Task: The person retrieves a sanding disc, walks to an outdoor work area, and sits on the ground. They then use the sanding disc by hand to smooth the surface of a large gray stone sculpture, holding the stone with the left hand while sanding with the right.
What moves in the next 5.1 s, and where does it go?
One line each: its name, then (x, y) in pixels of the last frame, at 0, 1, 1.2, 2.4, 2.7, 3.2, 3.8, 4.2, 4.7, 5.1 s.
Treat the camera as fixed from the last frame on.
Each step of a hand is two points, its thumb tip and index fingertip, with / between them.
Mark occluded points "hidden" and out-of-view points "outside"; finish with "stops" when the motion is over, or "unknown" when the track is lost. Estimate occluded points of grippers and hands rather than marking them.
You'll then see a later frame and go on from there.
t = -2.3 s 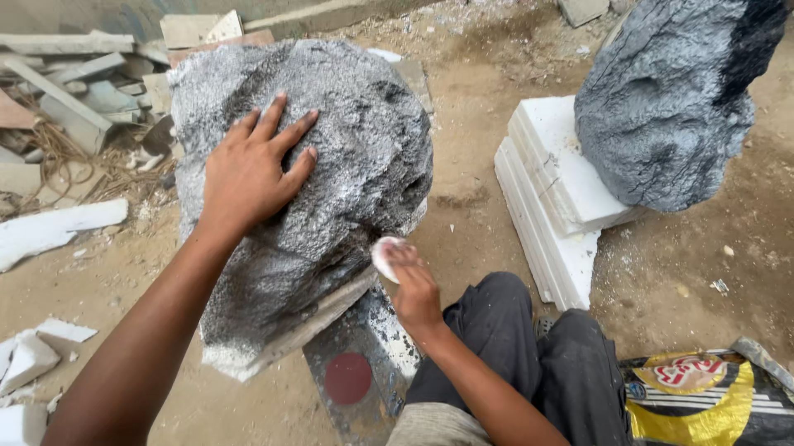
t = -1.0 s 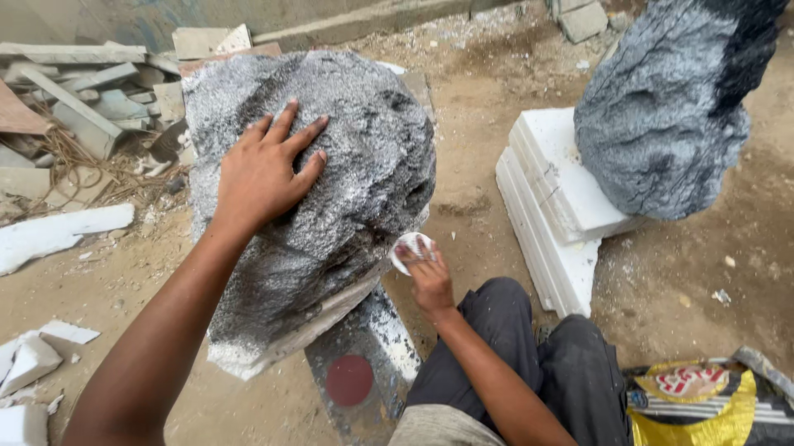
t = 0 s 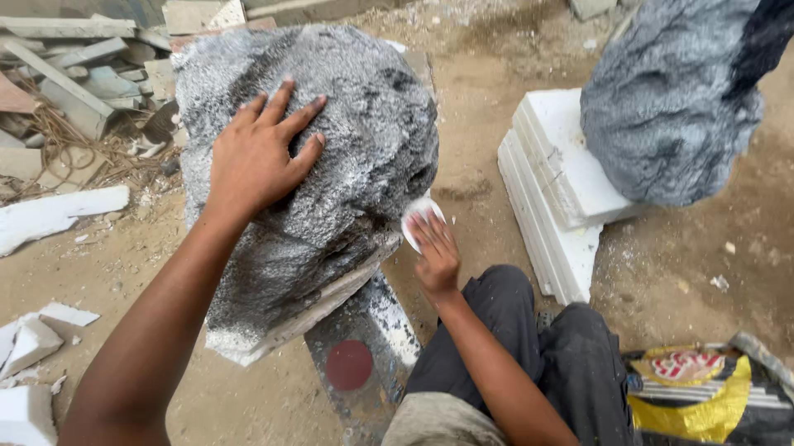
maroon sanding disc with white back: (422, 223) (415, 202) (415, 226) (387, 219) (386, 204) (385, 198) (383, 207) (363, 224) (360, 233) (347, 226)
right hand: (428, 242)/(409, 224) (424, 228)/(415, 203) (430, 239)/(415, 219) (397, 226)/(371, 210) (399, 225)/(378, 207) (399, 215)/(378, 197) (396, 227)/(371, 204) (376, 246)/(355, 220) (371, 251)/(348, 232) (366, 255)/(340, 233)

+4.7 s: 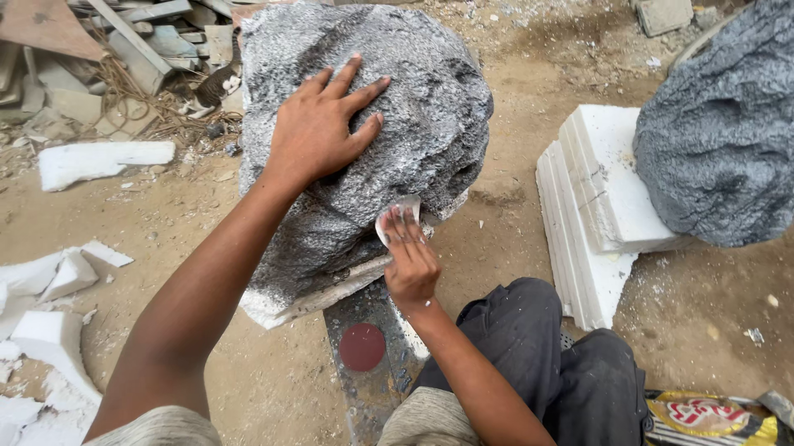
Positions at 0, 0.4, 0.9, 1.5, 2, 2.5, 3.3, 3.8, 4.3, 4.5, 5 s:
maroon sanding disc with white back: (398, 221) (388, 212) (396, 238) (416, 244) (383, 241) (386, 230) (391, 248) (393, 246) (390, 244) (369, 242) (374, 252)
right hand: (407, 240)/(388, 217) (402, 242)/(381, 217) (406, 258)/(383, 240) (424, 271)/(408, 242) (388, 254)/(366, 237) (395, 250)/(375, 230) (403, 266)/(379, 249) (405, 266)/(380, 250) (399, 270)/(375, 247) (383, 262)/(362, 243) (384, 249)/(377, 240)

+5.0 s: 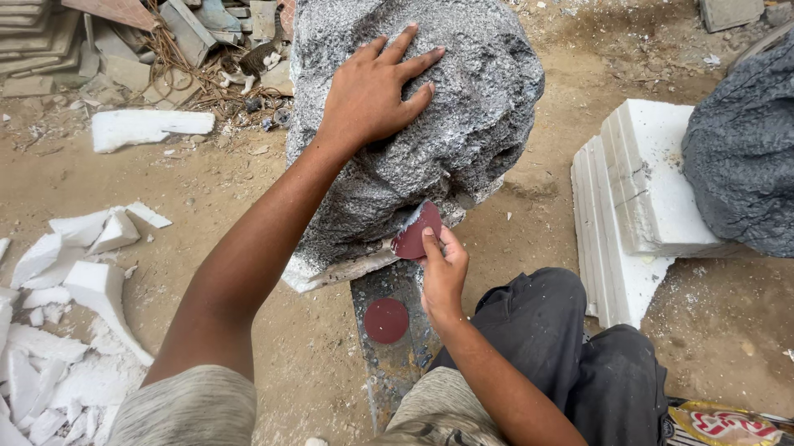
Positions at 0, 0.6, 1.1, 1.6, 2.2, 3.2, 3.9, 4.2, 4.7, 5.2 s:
maroon sanding disc with white back: (418, 232) (386, 225) (391, 224) (406, 236) (380, 241) (384, 225) (385, 220) (403, 231) (396, 232) (388, 234)
large speckled gray stone sculpture: (407, 126) (406, 128) (405, 129) (403, 123) (401, 123) (394, 121) (391, 121) (390, 121) stops
left hand: (431, 85)/(438, 51) (427, 85)/(435, 50) (425, 86)/(432, 52) (428, 84)/(435, 50) (426, 82)/(433, 48) (422, 78)/(428, 43) (417, 77)/(425, 44) (418, 77)/(425, 43) (412, 78)/(421, 44) (407, 75)/(414, 41)
right hand: (429, 229)/(422, 220) (378, 248)/(380, 222) (390, 237)/(378, 217) (407, 256)/(385, 238) (389, 253)/(363, 238) (395, 244)/(374, 228) (381, 235)/(380, 214) (404, 241)/(393, 225) (395, 256)/(382, 226) (386, 248)/(378, 223)

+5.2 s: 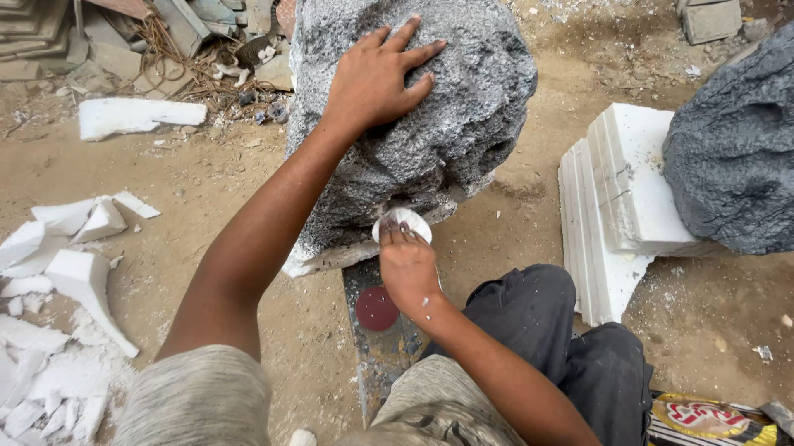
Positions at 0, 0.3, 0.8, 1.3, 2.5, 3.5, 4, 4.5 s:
maroon sanding disc with white back: (402, 228) (384, 218) (408, 233) (382, 244) (459, 252) (473, 192) (415, 189) (419, 194)
left hand: (430, 73)/(438, 40) (428, 72)/(436, 39) (422, 69)/(430, 38) (421, 72)/(429, 40) (421, 71)/(428, 39) (415, 76)/(424, 42) stops
right hand: (399, 242)/(392, 217) (389, 231)/(380, 210) (416, 233)/(407, 210) (372, 212)/(385, 203) (446, 216)/(447, 212) (492, 187)/(507, 164) (425, 209)/(406, 181) (425, 208)/(407, 186)

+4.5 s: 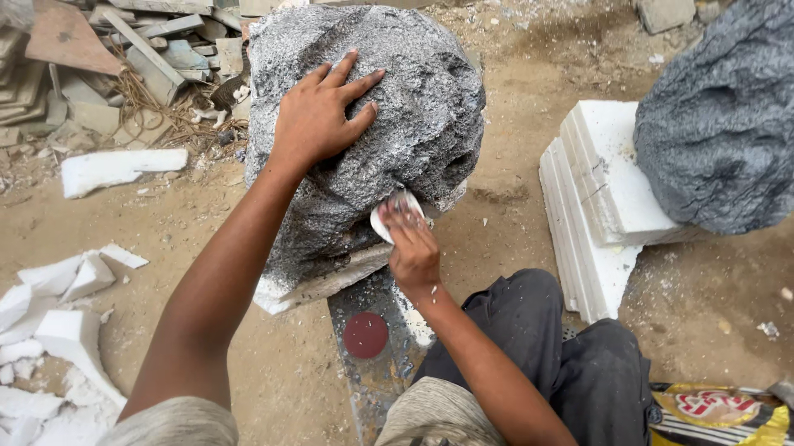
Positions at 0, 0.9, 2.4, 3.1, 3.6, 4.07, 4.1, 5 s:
maroon sanding disc with white back: (396, 216) (385, 212) (414, 184) (459, 180) (458, 171) (446, 175) (451, 178) (398, 191)
large speckled gray stone sculpture: (362, 151) (359, 153) (351, 157) (349, 158) (348, 157) (344, 165) (344, 166) (347, 159)
left hand: (375, 104)/(379, 71) (373, 104)/(378, 71) (364, 109)/(366, 75) (362, 118)/(368, 85) stops
right hand: (403, 229)/(382, 209) (394, 226)/(372, 210) (429, 204)/(412, 189) (471, 198)/(460, 179) (477, 184)/(463, 170) (462, 191)/(447, 179) (466, 192)/(452, 178) (415, 216)/(392, 199)

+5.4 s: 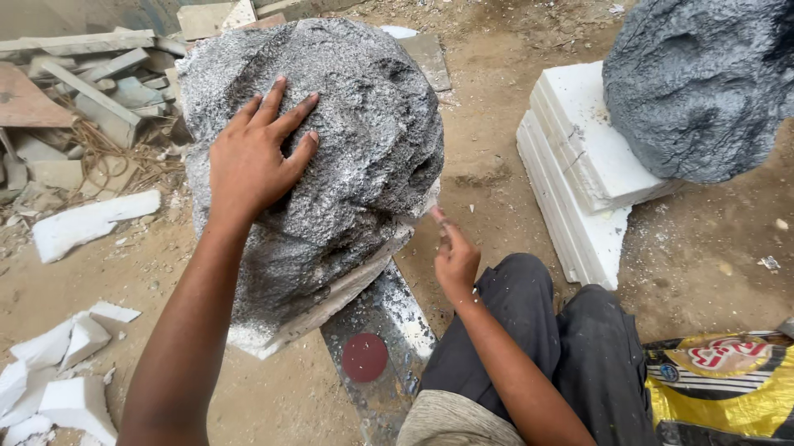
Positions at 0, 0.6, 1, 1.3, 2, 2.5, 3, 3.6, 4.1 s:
maroon sanding disc with white back: (433, 202) (466, 221) (458, 208) (412, 178) (418, 209) (426, 202) (463, 187) (436, 187) (422, 215)
large speckled gray stone sculpture: (313, 177) (309, 177) (297, 186) (307, 183) stops
left hand: (316, 133)/(314, 95) (283, 139)/(285, 100) (249, 163)/(254, 121) (275, 157)/(281, 118) (280, 158)/(286, 121) (285, 157)/(289, 120) stops
right hand: (445, 235)/(442, 218) (472, 225)/(475, 218) (467, 207)/(466, 203) (418, 198)/(428, 191) (429, 220)/(404, 205) (431, 222)/(406, 205) (465, 219)/(453, 198) (445, 214)/(425, 197) (439, 210)/(435, 205)

